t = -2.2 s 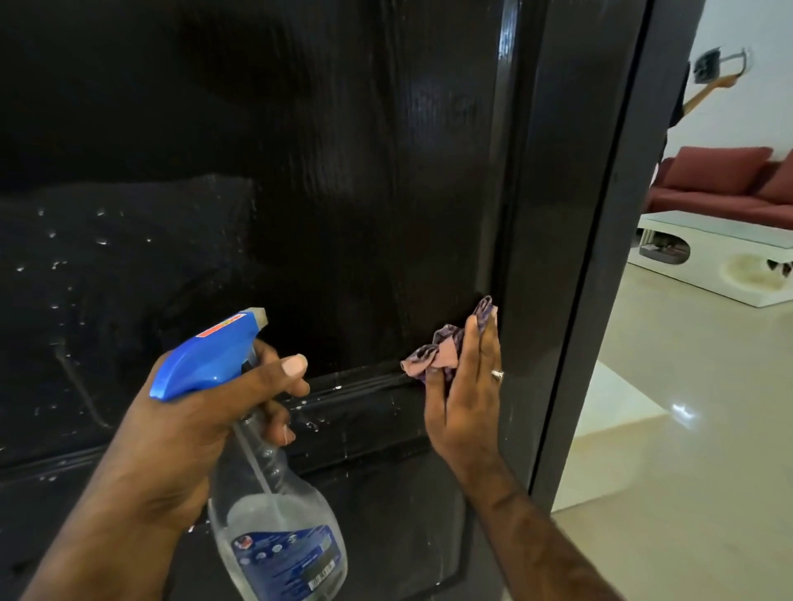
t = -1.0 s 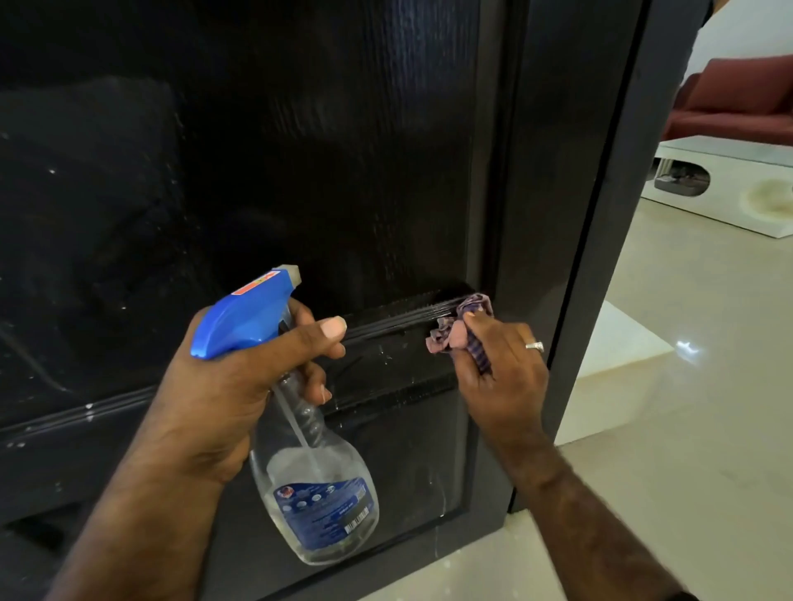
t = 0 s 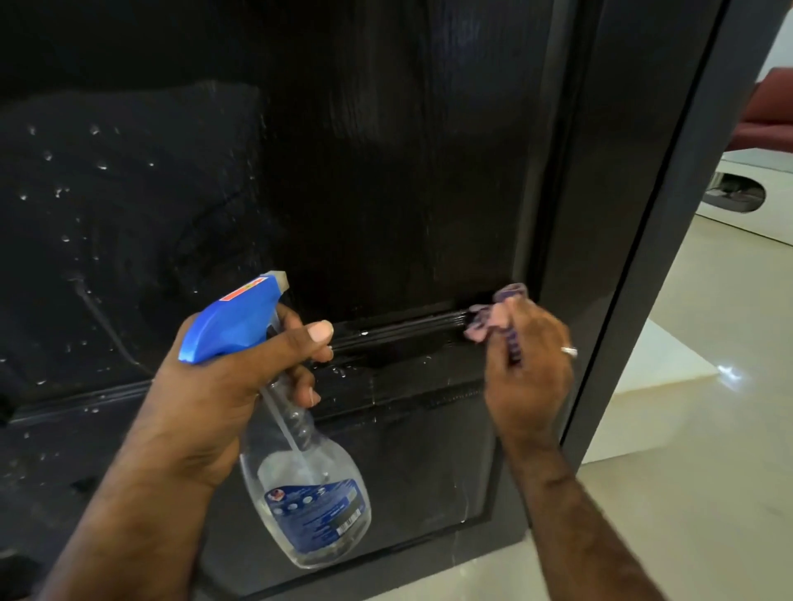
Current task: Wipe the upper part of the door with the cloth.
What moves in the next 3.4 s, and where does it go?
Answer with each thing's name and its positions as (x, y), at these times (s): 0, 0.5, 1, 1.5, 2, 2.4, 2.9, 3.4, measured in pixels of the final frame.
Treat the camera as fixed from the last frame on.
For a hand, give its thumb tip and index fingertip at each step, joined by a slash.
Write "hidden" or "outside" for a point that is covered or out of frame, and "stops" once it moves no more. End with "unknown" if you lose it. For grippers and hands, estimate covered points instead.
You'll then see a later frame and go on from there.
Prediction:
clear spray bottle with blue trigger head: (285, 431) (207, 475) (168, 507) (192, 506) (117, 548) (196, 508) (31, 572) (92, 504)
purple and pink checked cloth: (498, 317) (301, 368) (356, 356) (435, 335) (201, 388) (491, 311) (157, 385) outside
left hand: (331, 345)/(298, 343) (226, 396)/(216, 387) (208, 414)/(182, 436) (221, 411)/(205, 423) (154, 442)/(136, 463) (225, 417)/(206, 427) (90, 460)/(58, 484) (147, 410)/(98, 454)
right hand: (493, 328)/(506, 300) (326, 385)/(307, 355) (362, 368)/(362, 338) (449, 341)/(437, 319) (219, 412)/(189, 376) (492, 318)/(513, 296) (186, 393)/(161, 369) outside

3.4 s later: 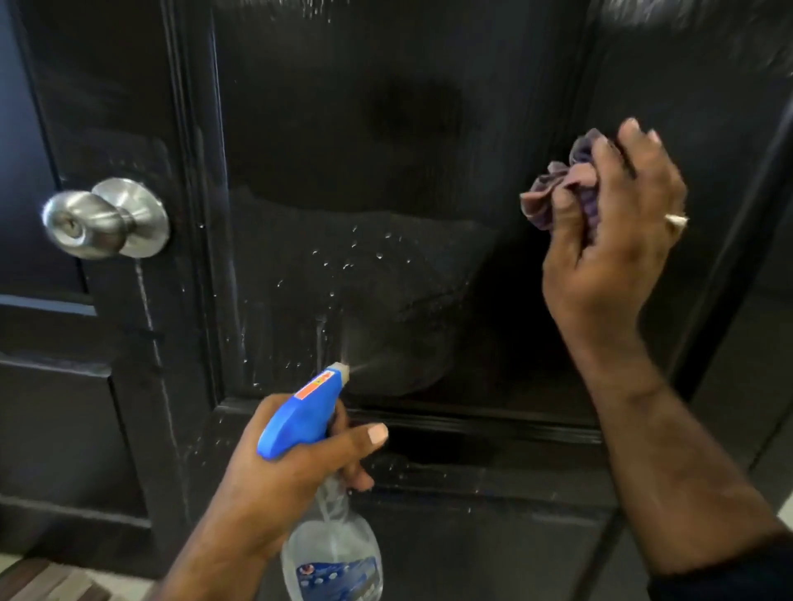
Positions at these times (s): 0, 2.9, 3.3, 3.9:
clear spray bottle with blue trigger head: (327, 498) (91, 493) (82, 463) (97, 446)
purple and pink checked cloth: (567, 188) (214, 328) (217, 304) (200, 281)
left hand: (379, 439)/(329, 460) (149, 463)/(153, 473) (152, 420)/(129, 459) (182, 409)/(158, 440)
right hand: (574, 186)/(604, 146) (221, 323)/(213, 294) (243, 301)/(215, 274) (219, 244)/(208, 226)

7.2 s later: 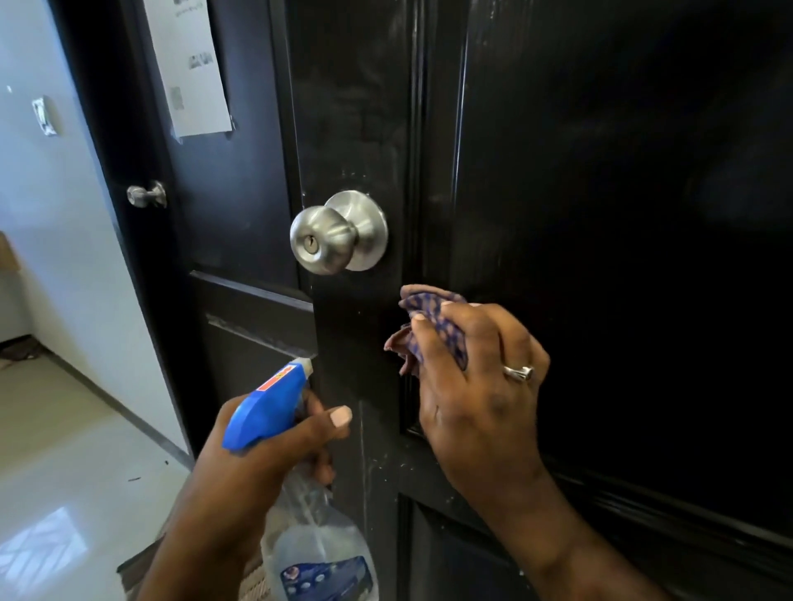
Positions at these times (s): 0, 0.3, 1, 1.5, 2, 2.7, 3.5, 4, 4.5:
clear spray bottle with blue trigger head: (301, 489) (298, 444) (289, 533) outside (311, 596) (309, 552) (253, 542) (230, 546) (228, 554)
purple and pink checked cloth: (425, 327) (432, 353) (449, 413) (459, 450) (608, 515) (496, 452) (392, 393) (388, 383) (401, 424)
left hand: (332, 423)/(318, 424) (326, 401)/(315, 383) unknown

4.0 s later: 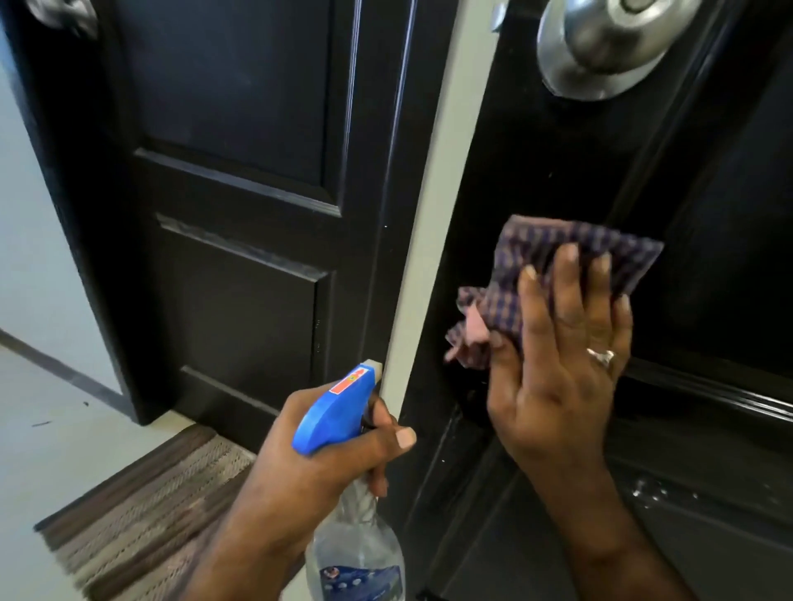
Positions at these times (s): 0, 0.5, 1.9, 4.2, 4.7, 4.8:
clear spray bottle with blue trigger head: (352, 493) (345, 504) hidden outside outside outside
purple and pink checked cloth: (545, 285) (539, 339) hidden outside outside outside
right hand: (508, 330)/(543, 274) (504, 371)/(532, 317) unknown

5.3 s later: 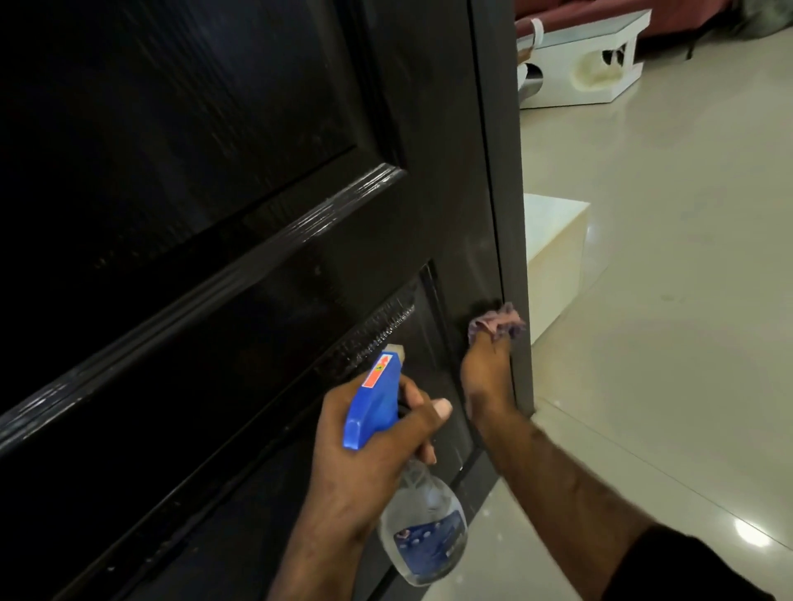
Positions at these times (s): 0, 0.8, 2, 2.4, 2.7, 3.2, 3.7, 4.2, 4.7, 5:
clear spray bottle with blue trigger head: (406, 471) (428, 475) (439, 507) (448, 520) (446, 519) (441, 467) (413, 476) outside outside outside
purple and pink checked cloth: (496, 326) (487, 288) (507, 396) (481, 336) (505, 394) (488, 316) (409, 258) (383, 295) (434, 352) (355, 354)
left hand: (443, 404)/(416, 416) (451, 415)/(431, 425) (464, 454)/(442, 465) (465, 479)/(450, 482) (466, 480)/(454, 484) (466, 431)/(450, 441) (426, 407)/(410, 429) (367, 537)/(349, 553) (335, 561)/(318, 589) (327, 600)/outside
right hand: (479, 316)/(500, 298) (469, 284)/(496, 268) (494, 376)/(509, 373) (469, 366)/(501, 338) (491, 392)/(493, 391) (470, 345)/(497, 319) (398, 312)/(425, 259) (370, 332)/(393, 286) (411, 348)/(417, 324) (330, 410)/(354, 351)

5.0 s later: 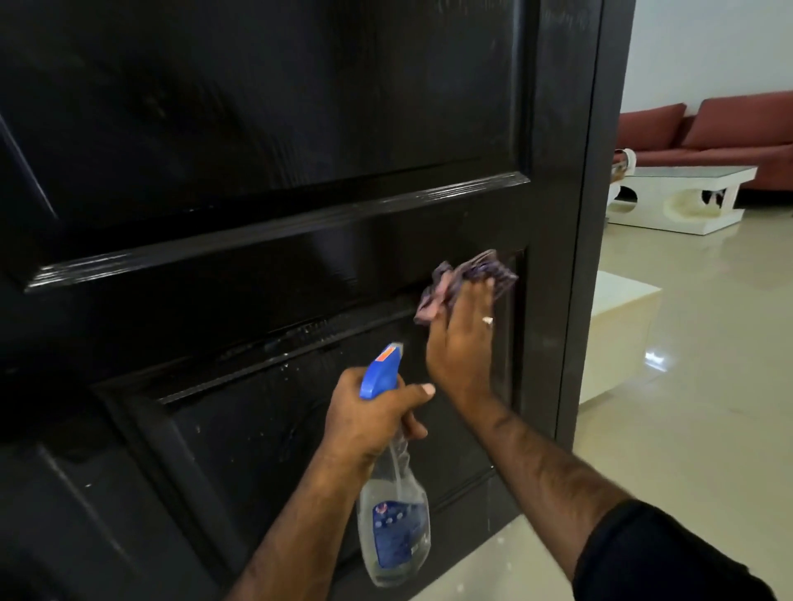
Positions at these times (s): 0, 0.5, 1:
clear spray bottle with blue trigger head: (392, 468) (309, 493) (260, 539)
purple and pink checked cloth: (463, 283) (421, 295) (441, 300)
left hand: (422, 392)/(403, 405) (330, 408)/(306, 426) (281, 443)/(257, 459)
right hand: (437, 313)/(460, 285) (397, 320)/(426, 295) (408, 327)/(431, 297)

